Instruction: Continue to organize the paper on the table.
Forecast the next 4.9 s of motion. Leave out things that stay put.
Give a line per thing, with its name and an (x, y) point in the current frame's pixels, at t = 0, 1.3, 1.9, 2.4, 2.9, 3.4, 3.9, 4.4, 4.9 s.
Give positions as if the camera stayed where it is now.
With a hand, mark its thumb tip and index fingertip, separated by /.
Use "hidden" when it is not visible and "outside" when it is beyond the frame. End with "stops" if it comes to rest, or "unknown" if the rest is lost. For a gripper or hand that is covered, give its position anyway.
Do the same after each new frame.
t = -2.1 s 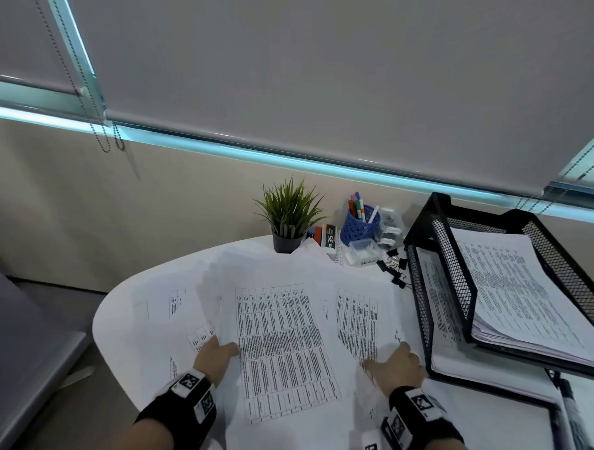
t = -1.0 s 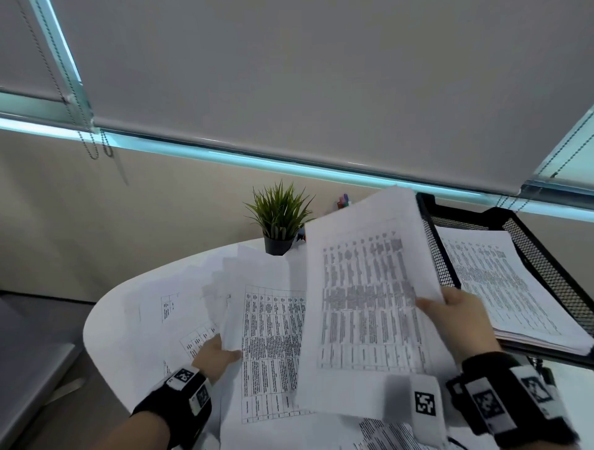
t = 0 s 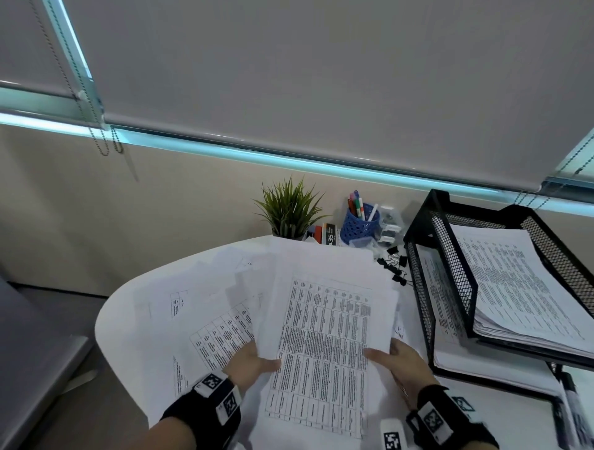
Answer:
stack of printed papers: (322, 345) (381, 331) (376, 338) (335, 358) (301, 360) (277, 353) (257, 348) (275, 355) (267, 352)
printed sheet with table: (226, 340) (258, 357) (264, 364) (246, 371) hidden hidden hidden hidden hidden
printed sheet with table: hidden hidden hidden hidden (396, 357) (373, 383) (367, 385) (411, 327) (365, 312)
left hand: (281, 368)/(274, 340) (207, 339)/(216, 333) (224, 346)/(219, 321) (237, 331)/(212, 314) (273, 349)/(240, 352) (239, 345)/(227, 342) (220, 343)/(202, 341) (240, 346)/(218, 344) (264, 335)/(242, 340)
right hand: (357, 352)/(366, 344) (424, 346)/(422, 337) (421, 355)/(420, 343) (381, 366)/(380, 348) (350, 365)/(347, 349) (368, 369)/(395, 340) (386, 362)/(403, 338) (441, 278)/(435, 273) (414, 262)/(408, 255)

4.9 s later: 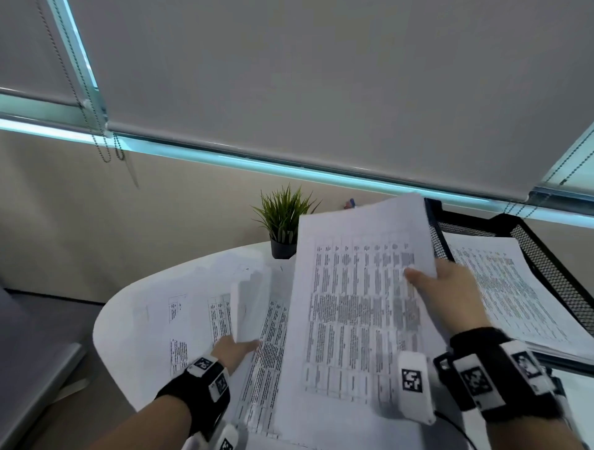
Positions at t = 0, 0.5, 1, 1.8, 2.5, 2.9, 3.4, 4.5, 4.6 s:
stack of printed papers: (264, 357) (307, 361) (290, 359) (299, 361) (318, 366) (322, 366) (325, 363) (330, 362) (331, 363)
printed sheet with table: (360, 315) (308, 361) hidden hidden hidden hidden hidden hidden hidden
printed sheet with table: hidden (388, 339) (376, 383) (394, 309) (321, 368) hidden hidden hidden hidden
printed sheet with table: (219, 317) (219, 317) (219, 317) (219, 317) (219, 317) (219, 317) (227, 322) (232, 331) (232, 331)
left hand: (261, 340)/(240, 345) (270, 355)/(244, 351) (244, 347)/(225, 348) (256, 351)/(241, 354) (282, 346)/(257, 343) (292, 361)/(276, 340) (239, 324)/(242, 324) (215, 337)/(202, 331) (216, 328)/(204, 323)
right hand: (406, 267)/(401, 261) (343, 339)/(357, 328) (374, 377)/(398, 345) (459, 270)/(449, 271) (363, 356)/(375, 360) (363, 363)/(361, 357) (366, 365)/(362, 347) (368, 366)/(373, 352) (370, 367)/(374, 351)

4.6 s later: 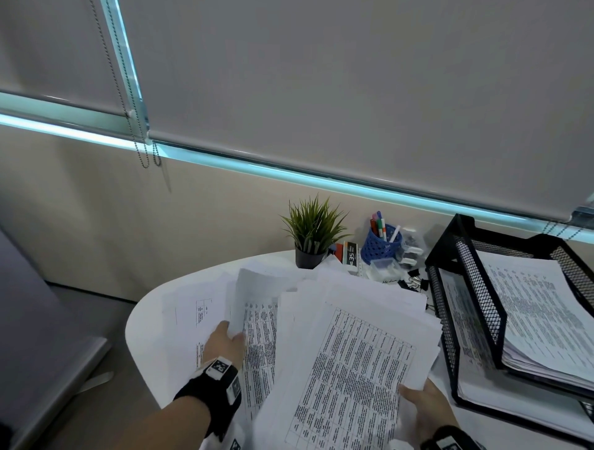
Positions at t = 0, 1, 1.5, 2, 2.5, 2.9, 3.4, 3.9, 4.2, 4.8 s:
stack of printed papers: (353, 379) (342, 363) (389, 276) (381, 287) (380, 299) (381, 310) (382, 312) (388, 311) (401, 313) (401, 300)
left hand: (240, 334)/(228, 327) (312, 366)/(294, 343) (327, 296)/(319, 260) (342, 283)/(323, 262) (351, 283)/(340, 255) (360, 287)/(352, 261) (346, 238)/(329, 230) (324, 199)/(315, 196) (361, 220)/(320, 195) (371, 270)/(350, 263)
right hand: (394, 387)/(399, 370) (379, 363)/(388, 344) (437, 303)/(446, 299) (421, 292)/(424, 280) (419, 302)/(428, 274) (436, 293)/(438, 267) (424, 300)/(428, 276) (429, 289)/(437, 270) (438, 286)/(450, 269) (461, 287)/(457, 262)

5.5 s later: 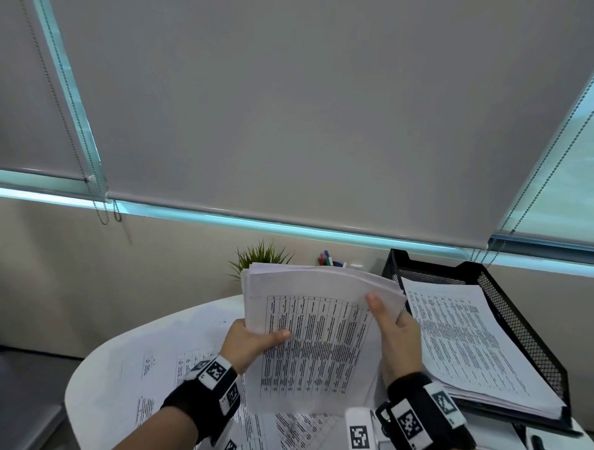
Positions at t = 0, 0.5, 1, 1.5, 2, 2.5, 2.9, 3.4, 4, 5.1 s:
stack of printed papers: (314, 341) (315, 337) (314, 341) (308, 327) (307, 329) (305, 326) (303, 334) (305, 339) (298, 339) (305, 336)
left hand: (296, 337)/(285, 321) (296, 338)/(289, 318) (294, 336)/(289, 319) (285, 319)/(281, 299) (287, 323)/(282, 304) (289, 314)/(282, 299) (285, 309)/(280, 297) (286, 327)/(279, 306) (280, 330)/(274, 313) (279, 344)/(274, 330)
right hand: (370, 300)/(360, 297) (390, 276)/(380, 279) (373, 295)/(378, 277) (345, 304)/(350, 295) (369, 287)/(353, 295) (371, 275)/(363, 279) (356, 312)/(353, 291) (338, 323)/(344, 304) (372, 285)/(354, 302) (317, 368)/(332, 355)

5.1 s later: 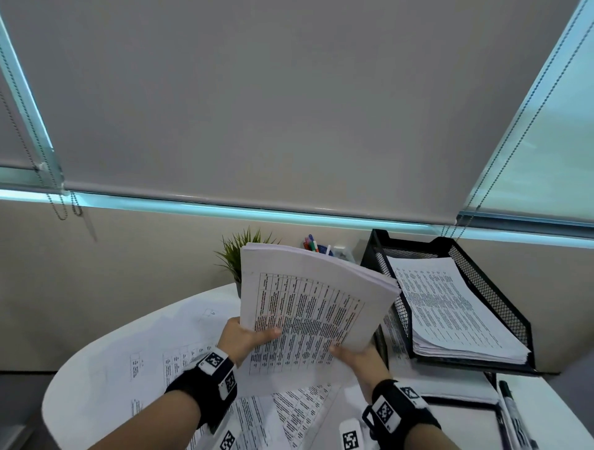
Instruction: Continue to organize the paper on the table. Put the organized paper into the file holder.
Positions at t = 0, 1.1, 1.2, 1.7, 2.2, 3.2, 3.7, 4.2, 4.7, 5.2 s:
stack of printed papers: (306, 317) (299, 366) (297, 365) (306, 365) (376, 367) (423, 387) (421, 387) (414, 365) stops
loose bunch of printed papers: (251, 419) (251, 419) (251, 419) (251, 419) (251, 419) (251, 419) (251, 419) (251, 419) (251, 419) (225, 402)
left hand: (282, 328)/(275, 315) (278, 386)/(269, 370) (275, 382)/(260, 365) (286, 365)/(277, 353) (359, 391)/(355, 370) (409, 385)/(402, 379) (412, 384)/(388, 392) (308, 401)/(283, 378) (226, 421)/(224, 390) (195, 402)/(173, 379)
right hand: (324, 346)/(333, 333) (350, 387)/(347, 368) (349, 391)/(347, 373) (361, 424)/(356, 402) (439, 421)/(431, 408) (487, 396)/(497, 402) (484, 383)/(490, 390) (374, 418)/(384, 421) (294, 434)/(295, 411) (293, 422)/(287, 418)

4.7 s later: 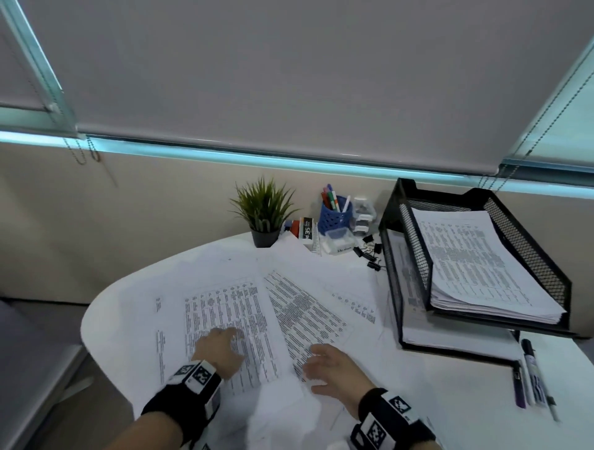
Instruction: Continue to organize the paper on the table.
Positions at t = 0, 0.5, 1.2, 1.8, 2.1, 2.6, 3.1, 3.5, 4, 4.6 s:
loose bunch of printed papers: (230, 334) (246, 339) (276, 343) (279, 344) (287, 342) (302, 335) (309, 334) (316, 338) stops
left hand: (240, 355)/(239, 328) (212, 336)/(191, 315) (220, 344)/(204, 343) (233, 337)/(212, 345) (232, 331)/(210, 345) (247, 329)/(238, 322) (222, 329)/(210, 324) (239, 327)/(232, 331) (227, 309)/(224, 316) (232, 309)/(226, 310)
right hand: (301, 370)/(305, 351) (303, 360)/(297, 357) (315, 333)/(342, 298) (330, 335)/(356, 322) (347, 339)/(383, 321) (342, 310)/(346, 321) (333, 338)/(338, 328) (340, 349)/(342, 335) (370, 325)/(360, 321) (356, 303)/(355, 308)

